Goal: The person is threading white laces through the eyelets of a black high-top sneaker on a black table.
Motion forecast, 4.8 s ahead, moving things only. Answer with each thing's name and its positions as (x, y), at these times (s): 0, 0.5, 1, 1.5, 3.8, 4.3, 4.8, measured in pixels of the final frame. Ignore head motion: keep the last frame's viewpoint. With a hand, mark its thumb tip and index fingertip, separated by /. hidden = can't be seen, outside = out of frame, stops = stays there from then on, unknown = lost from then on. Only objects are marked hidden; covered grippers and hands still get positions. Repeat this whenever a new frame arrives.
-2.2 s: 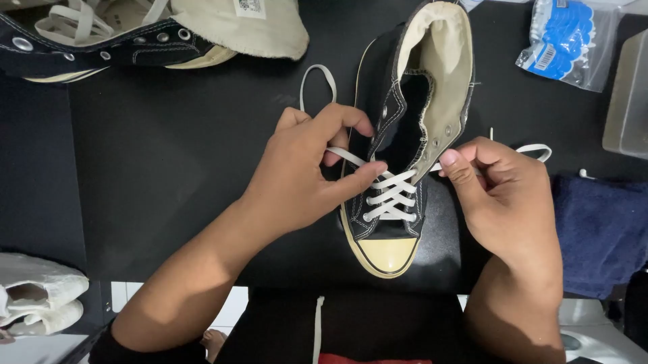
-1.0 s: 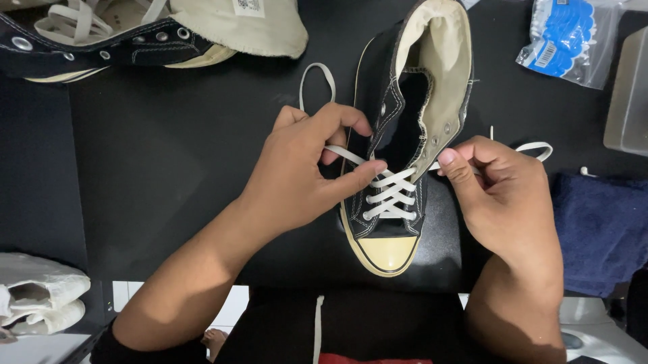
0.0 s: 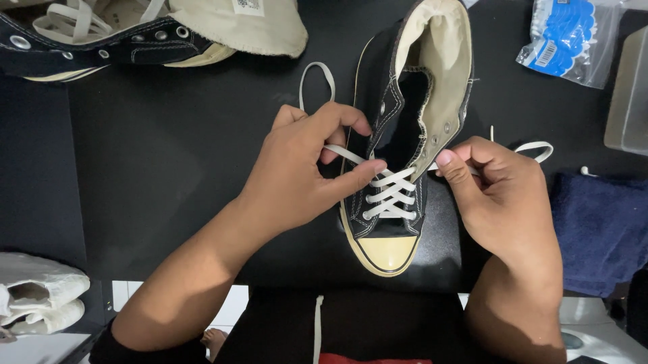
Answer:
left hand: (382, 167)/(367, 138) (382, 168)/(368, 139) (381, 168)/(367, 139) (382, 167)/(368, 138) outside unknown

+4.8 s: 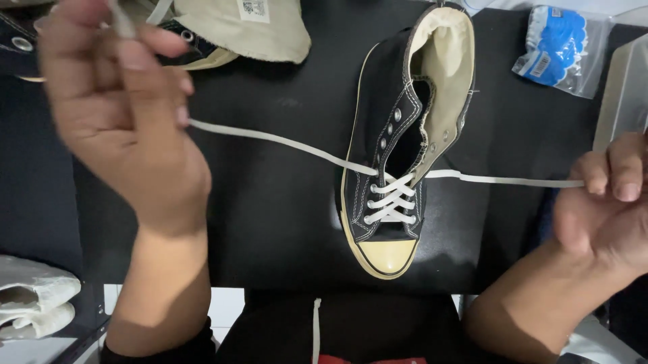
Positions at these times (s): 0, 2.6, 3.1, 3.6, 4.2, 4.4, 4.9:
left hand: (130, 43)/(96, 3) (210, 61)/(213, 41) (212, 64)/(211, 42) (225, 67)/(231, 58) (373, 155)/(367, 156) (373, 157)/(361, 171) (379, 160)/(366, 175)

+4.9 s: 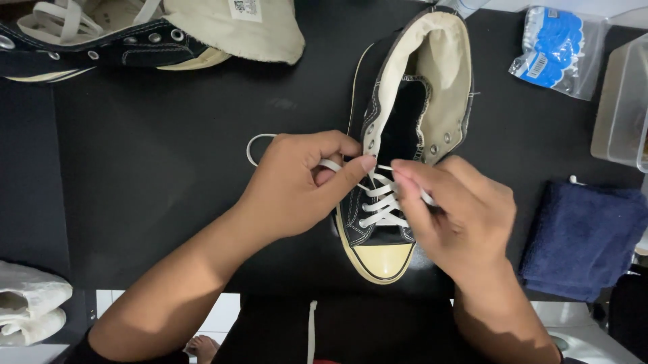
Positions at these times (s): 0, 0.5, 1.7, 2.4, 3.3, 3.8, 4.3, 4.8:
white shoelace: (384, 201) (375, 205) (388, 200) (392, 197) (391, 198) (393, 199) (399, 194) (392, 199)
left hand: (371, 161)/(358, 177) (362, 156)/(373, 162) (364, 161)/(354, 162) (290, 130)/(304, 97) (260, 79)/(257, 88) (365, 185)/(347, 149) (227, 203)/(215, 227) outside
right hand: (401, 171)/(400, 165) (389, 162)/(393, 161) (438, 157)/(458, 155) (443, 150)/(460, 156) (431, 156)/(442, 169) stops

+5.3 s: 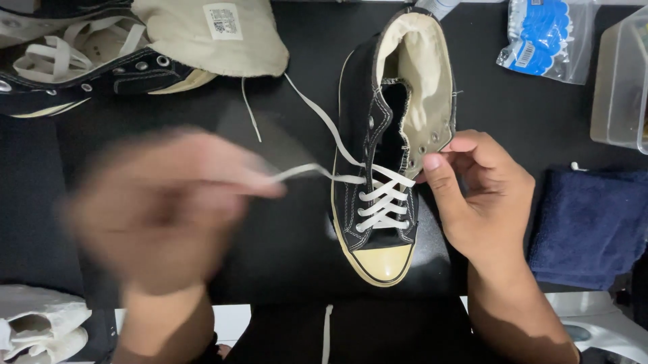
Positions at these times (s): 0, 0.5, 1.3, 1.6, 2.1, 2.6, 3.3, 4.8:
left hand: (230, 180)/(267, 184) (383, 171)/(391, 170) (399, 174)/(389, 169) (340, 140)/(350, 141) (343, 152)/(357, 154) (344, 160)/(373, 158) (359, 158)/(357, 162) (361, 173)/(345, 166)
right hand: (430, 159)/(439, 153) (426, 159)/(431, 162) (423, 163)/(423, 166) (509, 151)/(510, 132) (462, 150)/(462, 156) (425, 170)/(431, 151) (421, 182)/(426, 162) (421, 160)/(427, 175)

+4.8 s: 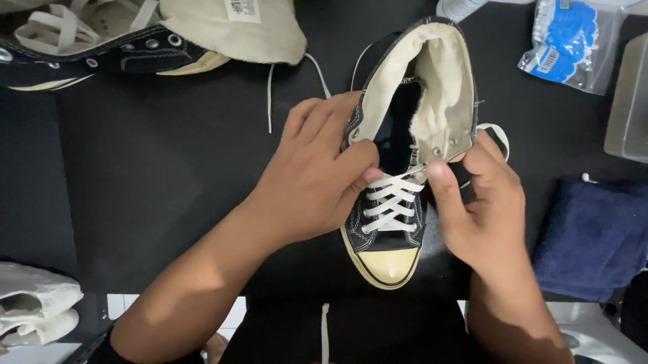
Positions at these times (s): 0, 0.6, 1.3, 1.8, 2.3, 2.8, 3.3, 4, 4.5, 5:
black high-top sneaker: (402, 159) (407, 156) (416, 154) (419, 156) (416, 158) (419, 156) (418, 157) (417, 151) (417, 158) (405, 160)
white shoelace: (392, 204) (394, 204) (407, 200) (398, 204) (404, 202) (411, 199) (411, 201) (420, 199) (389, 199) (390, 201)
left hand: (379, 170)/(360, 162) (393, 173)/(392, 149) (356, 225)/(316, 245) (72, 290)/(63, 339) unknown
right hand: (438, 160)/(441, 176) (464, 153)/(461, 138) (437, 161)/(467, 142) (441, 158)/(469, 141) (436, 160)/(461, 144) (443, 160)/(458, 146) (440, 160)/(456, 145) (455, 157)/(449, 151) (518, 162)/(522, 152) (482, 162)/(481, 160)

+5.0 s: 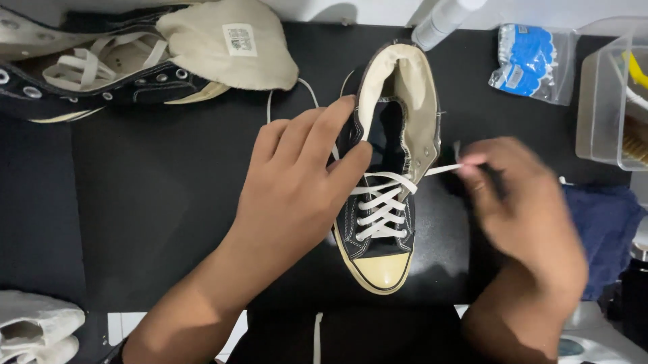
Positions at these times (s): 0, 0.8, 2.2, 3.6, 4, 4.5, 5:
left hand: (332, 142)/(353, 157) (362, 192)/(356, 180) (356, 173)/(354, 189) (347, 175)/(356, 165) (330, 170)/(354, 173) (280, 147)/(305, 163) (349, 172)/(388, 160)
right hand: (464, 170)/(463, 169) (423, 179)/(425, 179) (432, 178)/(432, 185) (459, 160)/(448, 180) (450, 166)/(451, 180) (445, 167)/(446, 176) (413, 180)/(417, 172)

